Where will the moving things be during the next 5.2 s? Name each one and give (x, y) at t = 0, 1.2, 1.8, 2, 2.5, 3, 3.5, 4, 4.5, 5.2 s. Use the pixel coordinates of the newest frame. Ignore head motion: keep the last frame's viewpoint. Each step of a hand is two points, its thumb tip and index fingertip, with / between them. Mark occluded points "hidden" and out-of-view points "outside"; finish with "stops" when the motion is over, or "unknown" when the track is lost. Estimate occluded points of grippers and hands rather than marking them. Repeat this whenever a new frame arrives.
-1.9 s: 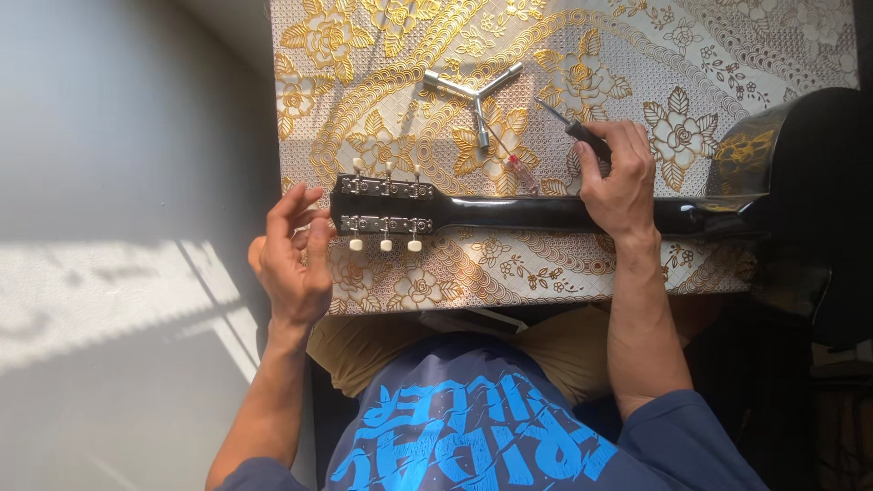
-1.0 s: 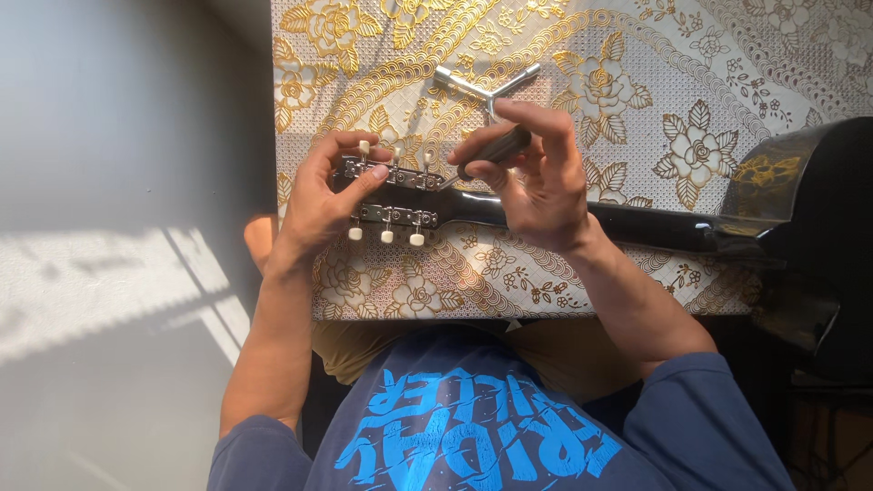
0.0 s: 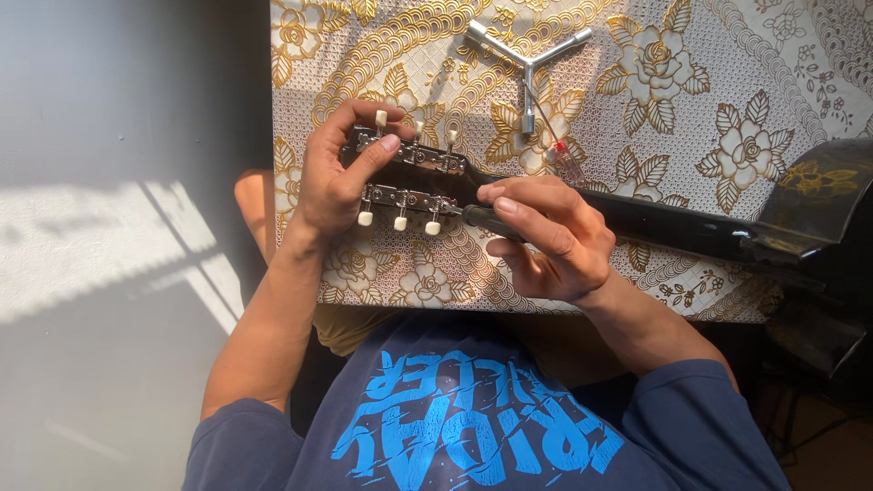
black-handled screwdriver: (484, 217) (480, 230) (509, 248) hidden hidden hidden (486, 235) (485, 239) (492, 243) (493, 244)
left hand: (401, 141)/(404, 119) (334, 147)/(341, 124) (436, 198)/(424, 165) (436, 191)/(427, 168) (433, 192)/(425, 245) (427, 202)/(430, 239) (432, 200)/(441, 198) (429, 202)/(438, 190) (432, 199)/(436, 177) (447, 224)/(432, 190)
right hand: (488, 248)/(494, 209) (485, 241)/(501, 223) (508, 262)/(511, 249) (524, 251)/(475, 269) (531, 200)/(496, 258) (479, 217)/(500, 270) (487, 245)/(504, 218) (479, 263)/(493, 243) (481, 259)/(486, 240) (486, 261)/(496, 254)

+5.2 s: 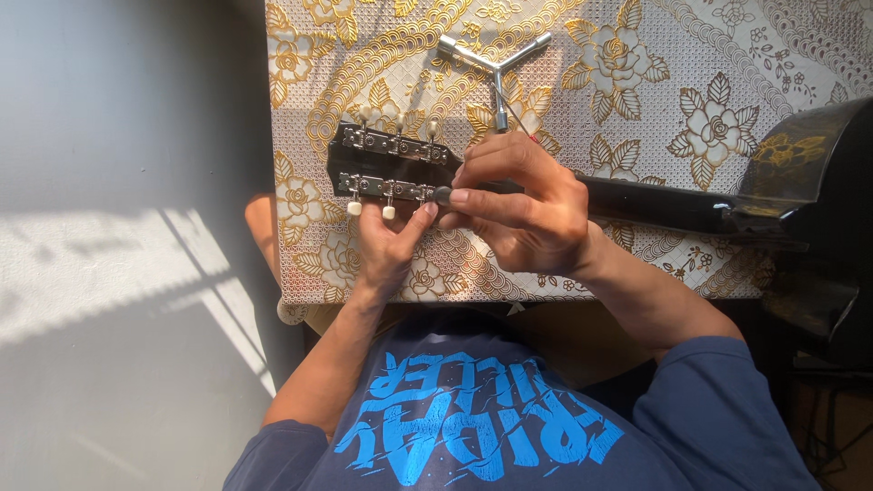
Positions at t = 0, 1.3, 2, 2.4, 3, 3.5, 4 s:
black-handled screwdriver: (449, 196) (459, 189) (466, 183) stops
right hand: (447, 215)/(451, 203) (461, 207)/(466, 194) (466, 199)/(478, 178) (475, 204)/(470, 187) (476, 206)/(471, 196) (463, 216)/(468, 189) (473, 194)/(465, 176)

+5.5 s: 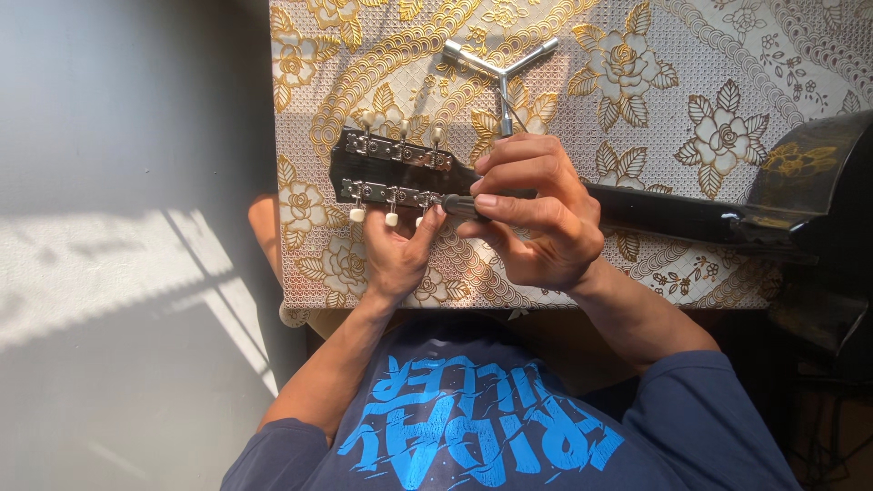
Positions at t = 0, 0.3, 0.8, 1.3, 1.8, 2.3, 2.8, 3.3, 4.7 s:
right hand: (463, 227)/(471, 204) (453, 228)/(461, 202) (470, 211)/(468, 193) (464, 217)/(469, 197) (472, 214)/(473, 194) (468, 212)/(469, 199) (459, 233)/(474, 204) (475, 211)/(478, 186) (466, 226)/(471, 202)

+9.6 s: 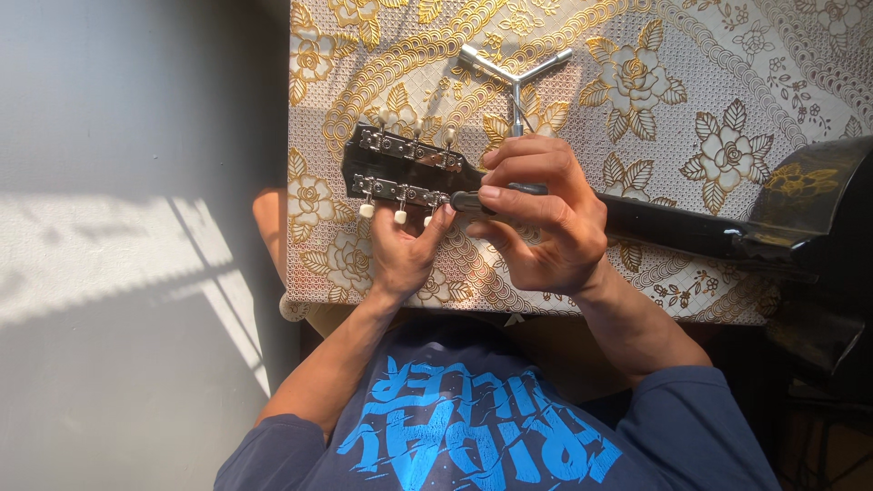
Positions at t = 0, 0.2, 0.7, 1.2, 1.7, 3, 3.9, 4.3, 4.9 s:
left hand: (443, 224)/(419, 195) (442, 226)/(418, 197) (445, 220)/(422, 195) (445, 226)/(422, 199) (447, 205)/(429, 206) (444, 207)/(425, 208) (445, 205)/(432, 208) (447, 207)/(429, 212) (446, 207)/(432, 201)
right hand: (470, 225)/(480, 195) (487, 216)/(478, 194) (468, 216)/(467, 199) (472, 219)/(471, 197) (486, 201)/(478, 196) (475, 215)/(480, 205) (462, 225)/(484, 196) (457, 220)/(481, 202) (481, 214)/(476, 196)

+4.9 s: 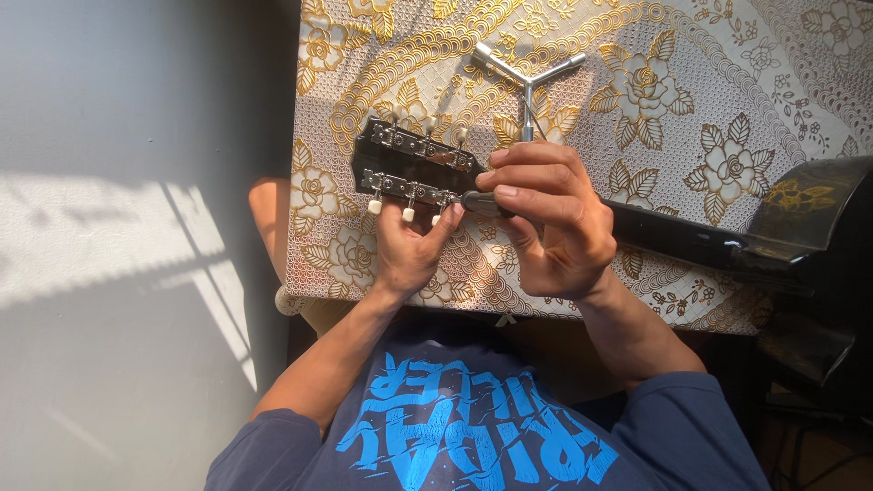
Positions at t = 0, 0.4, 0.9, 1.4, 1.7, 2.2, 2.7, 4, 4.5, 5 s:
left hand: (458, 206)/(442, 198) (457, 205)/(441, 195) (452, 224)/(428, 196) (453, 220)/(432, 196) (455, 218)/(433, 192) (456, 217)/(434, 188) (451, 225)/(429, 195) (455, 217)/(431, 188) stops
right hand: (506, 216)/(504, 198) (487, 229)/(506, 199) (486, 221)/(505, 203) (501, 222)/(510, 198) (486, 213)/(501, 198) (497, 229)/(493, 211) (481, 236)/(497, 208) (489, 220)/(506, 202) (498, 218)/(501, 201) (481, 234)/(501, 206)

